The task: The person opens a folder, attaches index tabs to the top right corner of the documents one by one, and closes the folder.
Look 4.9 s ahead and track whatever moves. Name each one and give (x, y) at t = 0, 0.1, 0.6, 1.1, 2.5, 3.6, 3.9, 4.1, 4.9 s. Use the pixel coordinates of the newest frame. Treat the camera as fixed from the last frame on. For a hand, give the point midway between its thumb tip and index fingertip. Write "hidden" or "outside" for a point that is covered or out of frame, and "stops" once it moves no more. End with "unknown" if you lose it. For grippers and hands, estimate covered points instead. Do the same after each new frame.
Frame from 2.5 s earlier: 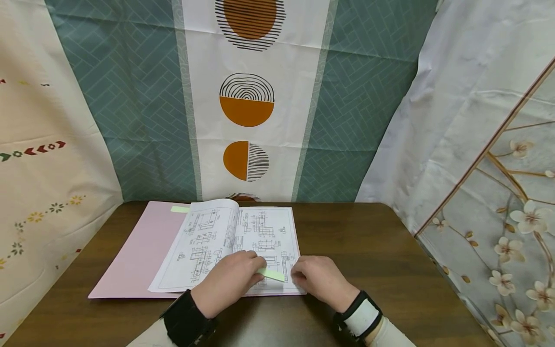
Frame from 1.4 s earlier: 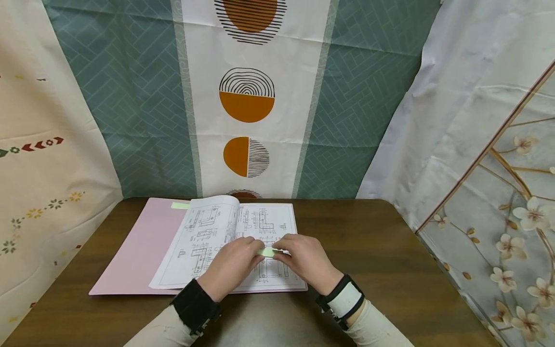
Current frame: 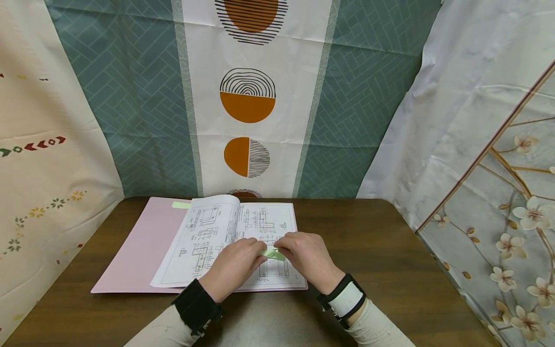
green index tab pad: (272, 254) (272, 255) (273, 257) (273, 258) (266, 269) (268, 300) stops
left hand: (263, 258) (263, 259) (263, 260) (264, 262) (258, 274) (255, 302) (256, 300) (255, 299) (261, 269)
right hand: (274, 251) (273, 251) (271, 250) (272, 253) (280, 245) (280, 248) (279, 249) (279, 250) (286, 245)

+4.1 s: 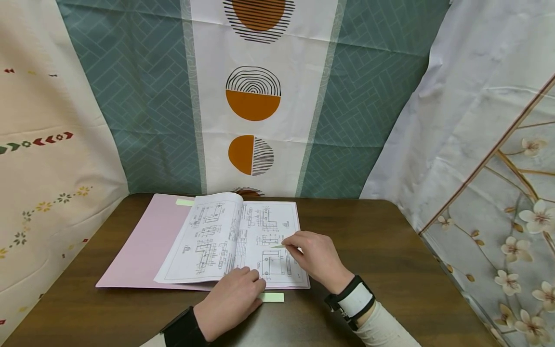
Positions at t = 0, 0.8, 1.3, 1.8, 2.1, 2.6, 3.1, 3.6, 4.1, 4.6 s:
single green index tab: (278, 246) (286, 240) (295, 224) (296, 211) stops
left hand: (258, 297) (264, 267) (259, 267) (259, 265) (259, 265) (259, 265) (261, 265) (261, 265) (278, 235) (289, 223)
right hand: (282, 248) (289, 244) (298, 225) (300, 210) (297, 206) (298, 207) stops

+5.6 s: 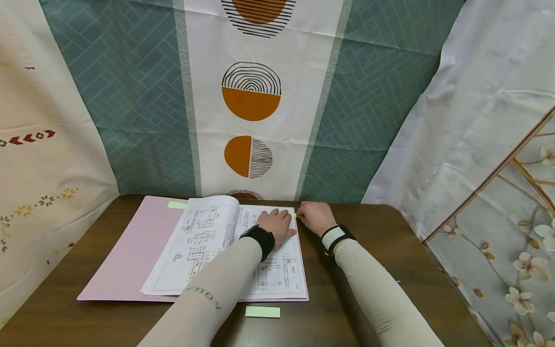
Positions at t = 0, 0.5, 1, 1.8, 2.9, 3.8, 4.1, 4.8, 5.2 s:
left hand: (291, 224) (292, 227) (290, 223) (289, 224) (268, 232) (261, 240) (253, 249) (220, 267) (203, 273)
right hand: (296, 216) (296, 216) (297, 217) (297, 216) (298, 224) (295, 251) (292, 268) (293, 292) (294, 300)

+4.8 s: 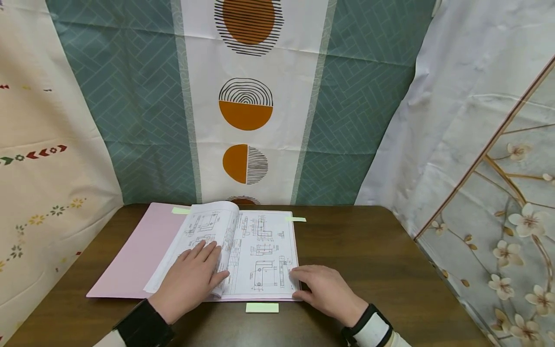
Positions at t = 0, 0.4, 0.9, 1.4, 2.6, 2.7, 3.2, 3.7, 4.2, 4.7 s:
pink folder with documents: (207, 251) (207, 251) (207, 251) (207, 251) (207, 252) (207, 252) (208, 250) (213, 247) (227, 246) (244, 249)
left hand: (220, 265) (205, 271) (179, 271) (146, 267) (110, 271) (108, 266) (104, 245) (120, 223) (169, 219) (211, 233)
right hand: (289, 288) (291, 295) (291, 299) stops

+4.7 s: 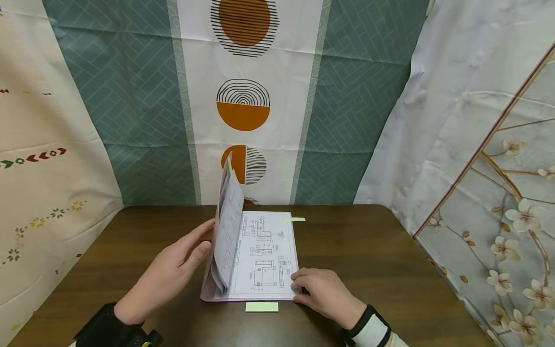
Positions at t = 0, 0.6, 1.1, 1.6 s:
pink folder with documents: (243, 249) (253, 246) (260, 251) (257, 253)
left hand: (210, 232) (239, 252) (248, 267) (251, 274)
right hand: (292, 298) (291, 295) (304, 282) (289, 284)

